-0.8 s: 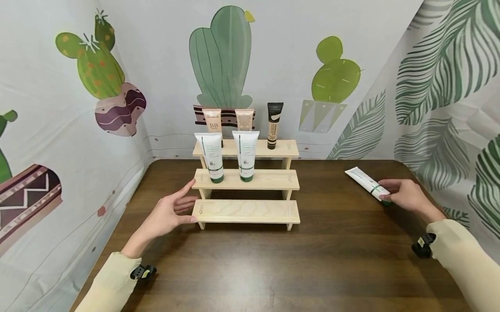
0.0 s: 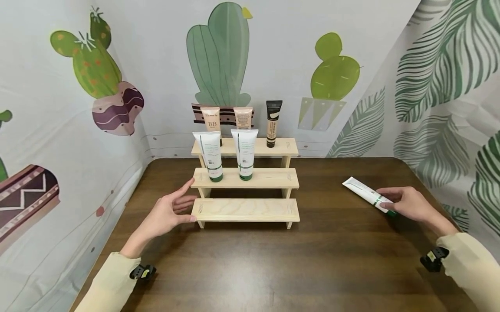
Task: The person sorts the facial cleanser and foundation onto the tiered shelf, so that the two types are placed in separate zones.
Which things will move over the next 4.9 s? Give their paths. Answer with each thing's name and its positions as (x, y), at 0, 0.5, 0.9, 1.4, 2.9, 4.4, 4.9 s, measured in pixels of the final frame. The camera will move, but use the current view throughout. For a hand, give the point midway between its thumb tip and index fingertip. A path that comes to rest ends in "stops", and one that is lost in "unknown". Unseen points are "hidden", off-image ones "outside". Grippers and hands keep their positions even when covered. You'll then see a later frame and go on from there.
white facial cleanser tube with green cap: (369, 196) (368, 198) (369, 204) (370, 206) (369, 211) (355, 209) (345, 205)
right hand: (380, 199) (377, 200) (378, 207) (377, 204) (367, 209) (355, 209) (346, 204)

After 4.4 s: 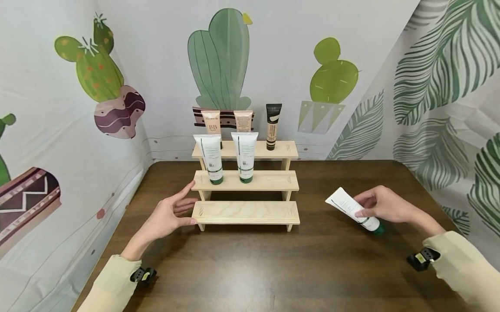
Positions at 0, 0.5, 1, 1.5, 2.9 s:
white facial cleanser tube with green cap: (355, 211) (345, 207) (334, 200) (323, 186) hidden
right hand: (355, 212) (346, 206) (337, 200) (326, 187) unknown

